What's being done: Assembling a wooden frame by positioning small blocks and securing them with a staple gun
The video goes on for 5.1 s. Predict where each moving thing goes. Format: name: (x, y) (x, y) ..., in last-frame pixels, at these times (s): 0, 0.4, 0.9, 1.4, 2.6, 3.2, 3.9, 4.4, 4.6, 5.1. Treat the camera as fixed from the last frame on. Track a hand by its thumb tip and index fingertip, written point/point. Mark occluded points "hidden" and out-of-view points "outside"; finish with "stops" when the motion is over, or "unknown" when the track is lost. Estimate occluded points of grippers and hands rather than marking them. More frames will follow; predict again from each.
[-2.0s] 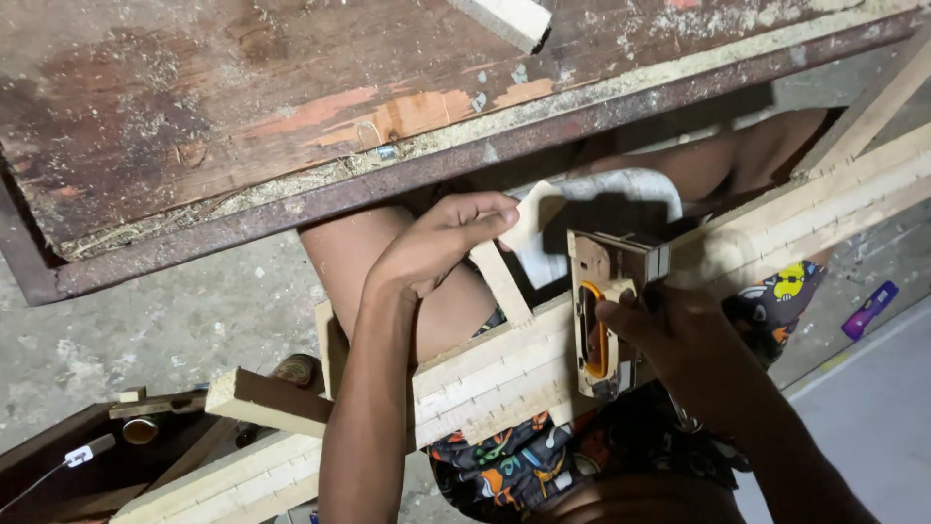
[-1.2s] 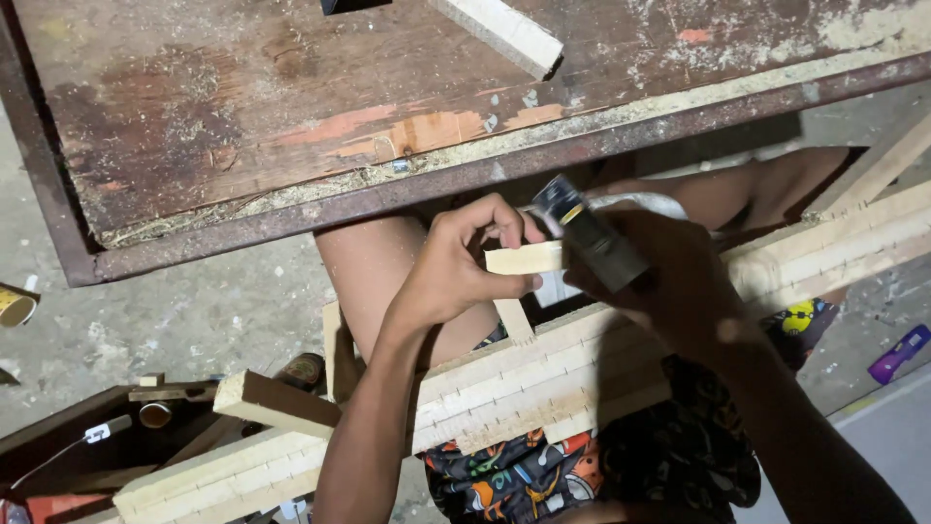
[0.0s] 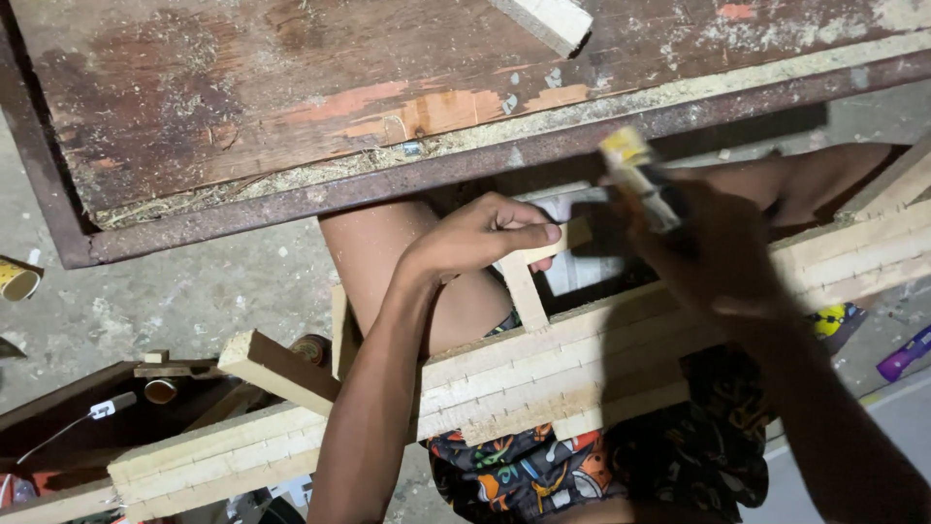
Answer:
staple gun: (644, 186) (635, 304) (573, 316) (550, 302) (552, 307) (602, 320) (600, 321) (593, 320) (590, 318) (579, 317)
left hand: (562, 235)/(547, 268) (562, 234)/(544, 264) (525, 239)/(498, 238) (511, 240)/(491, 235) (515, 241)/(511, 251) (553, 238)/(531, 270) (558, 233)/(527, 268) (557, 233)/(494, 241) (556, 240)/(496, 240) (553, 243)/(501, 248)
right hand: (636, 217)/(639, 181) (635, 348)/(626, 337) (558, 323)/(586, 373) (535, 316)/(572, 383) (513, 304)/(556, 334) (590, 326)/(607, 372) (589, 321)/(633, 366) (581, 330)/(620, 371) (576, 335)/(611, 369) (564, 334)/(588, 363)

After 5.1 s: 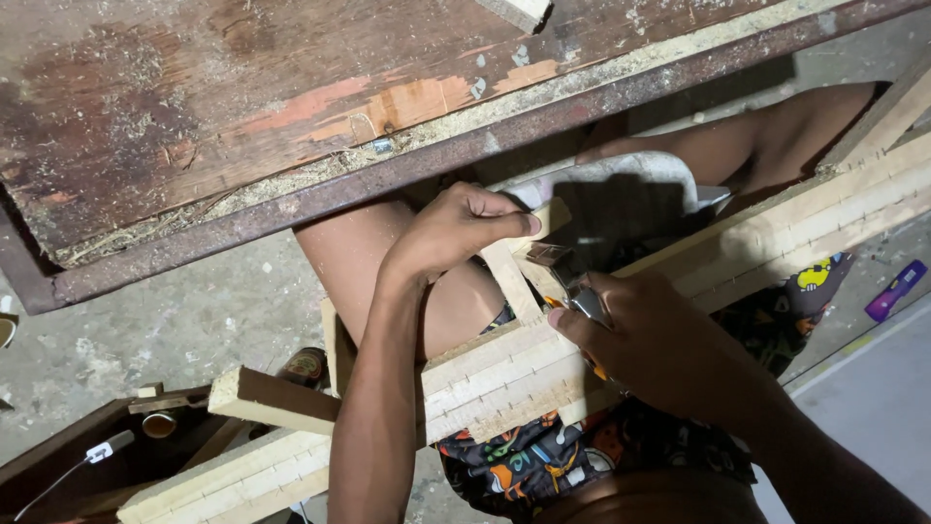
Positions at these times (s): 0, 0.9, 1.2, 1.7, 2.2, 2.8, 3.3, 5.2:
staple gun: (570, 294) (554, 319) (556, 313) (564, 312) (568, 314) (569, 319) (583, 280) outside
short wooden block: (535, 226) (537, 208) (530, 221) (499, 220) (477, 227) (480, 232) (481, 228) (222, 54)
long wooden frame: (535, 365) (535, 365) (535, 365) (535, 365) (535, 365) (535, 365) (535, 365) (492, 402)
left hand: (535, 222)/(483, 234) (536, 231)/(542, 217) (541, 258)/(529, 218) (521, 248)/(510, 207) (484, 222)/(485, 213) (488, 229)/(484, 218) (490, 231)/(480, 218) unknown
right hand: (557, 313)/(584, 340) (545, 347)/(554, 340) (552, 349)/(559, 341) (562, 348)/(577, 350) (566, 347)/(573, 346) (567, 352)/(575, 351) (597, 332)/(624, 328) (697, 355)/(649, 301)

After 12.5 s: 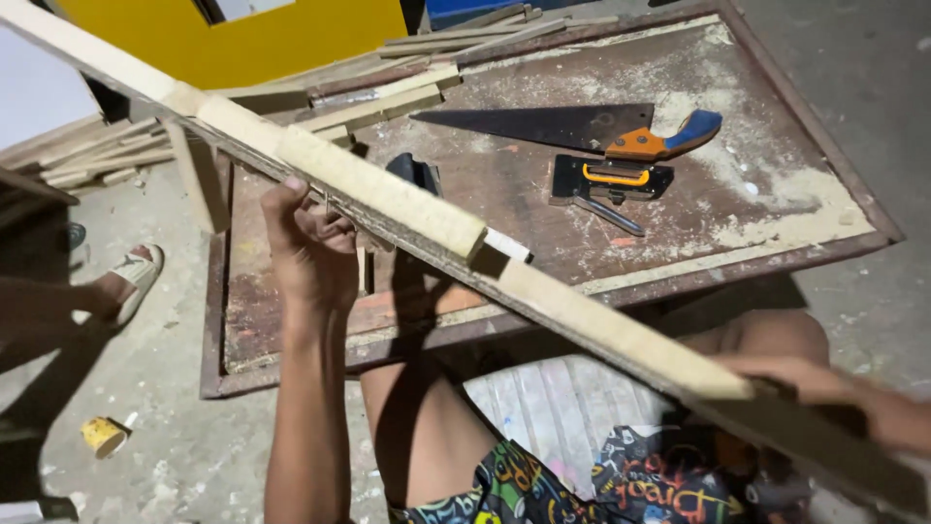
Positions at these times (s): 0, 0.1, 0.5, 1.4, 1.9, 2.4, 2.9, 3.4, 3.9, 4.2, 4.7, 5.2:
long wooden frame: (393, 226) (404, 225) (426, 222) (448, 188) (450, 202) stops
longer pale wooden block: (508, 246) (508, 246) (508, 246) (508, 246) (508, 246) (508, 246) (499, 243) (479, 250) (482, 249) (470, 246) stops
left hand: (289, 166)/(313, 166) (299, 177)/(317, 166) (303, 193)/(328, 252) (330, 222)/(348, 212) (336, 231)/(373, 266) (420, 248)/(411, 256) (428, 255)/(414, 267) (434, 249)/(418, 264) (430, 248)/(415, 262) (433, 247)/(414, 265) (436, 246)/(415, 267) (434, 248)/(410, 257)

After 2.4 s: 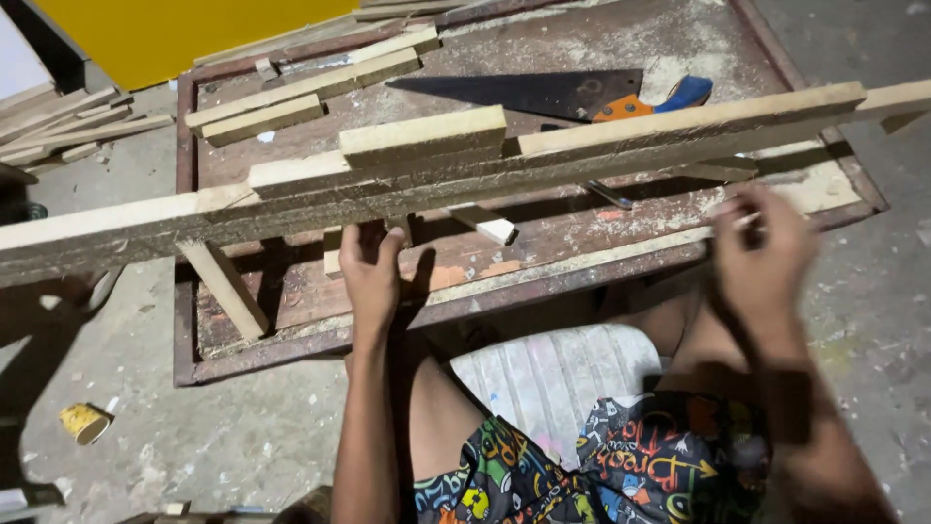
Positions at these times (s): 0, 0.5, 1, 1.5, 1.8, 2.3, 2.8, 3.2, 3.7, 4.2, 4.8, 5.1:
longer pale wooden block: (484, 223) (478, 221) (457, 229) (461, 227) (448, 224) (443, 228) (441, 224) (446, 227) (449, 225) (445, 226) (452, 219) (462, 215)
left hand: (396, 228)/(387, 236) (405, 234)/(391, 247) (411, 228)/(394, 244) (407, 227)/(392, 242) (410, 226)/(391, 245) (413, 225)/(392, 247) (411, 227)/(386, 238) (424, 237)/(393, 232) (419, 238)/(390, 247) (426, 217)/(410, 229) (417, 229)/(407, 233) (422, 239)/(412, 242)
right hand: (731, 204)/(732, 192) (488, 246)/(495, 221) (479, 251)/(475, 223) (471, 257)/(471, 229) (462, 252)/(461, 228) (458, 256)/(461, 234) (468, 243)/(457, 217) (478, 245)/(468, 222) (478, 244)/(472, 218) (472, 243)/(466, 221) (475, 230)/(469, 206) (487, 227)/(506, 204)

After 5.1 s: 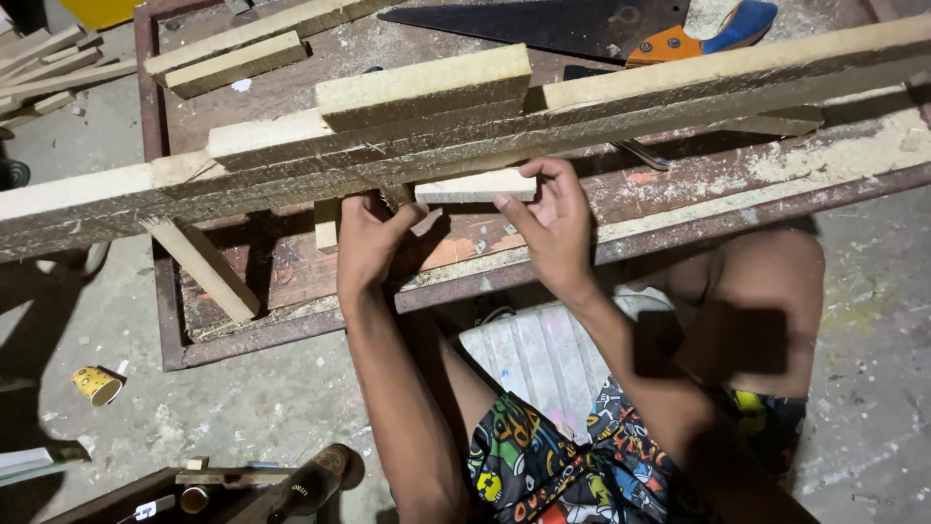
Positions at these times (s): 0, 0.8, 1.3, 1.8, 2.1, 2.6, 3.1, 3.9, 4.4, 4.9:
left hand: (427, 210)/(416, 213) (423, 227)/(408, 230) (426, 226)/(412, 231) (411, 224)/(411, 230) (401, 223)/(402, 228) (425, 232)/(399, 236) (422, 225)/(399, 236) (436, 219)/(399, 220) (425, 223)/(399, 222) (408, 229)/(393, 225)
right hand: (502, 197)/(525, 169) (480, 198)/(499, 175) (490, 197)/(502, 169) (500, 198)/(517, 162) (497, 196)/(514, 160) (500, 191)/(515, 165) (494, 196)/(504, 166) (499, 201)/(513, 163) stops

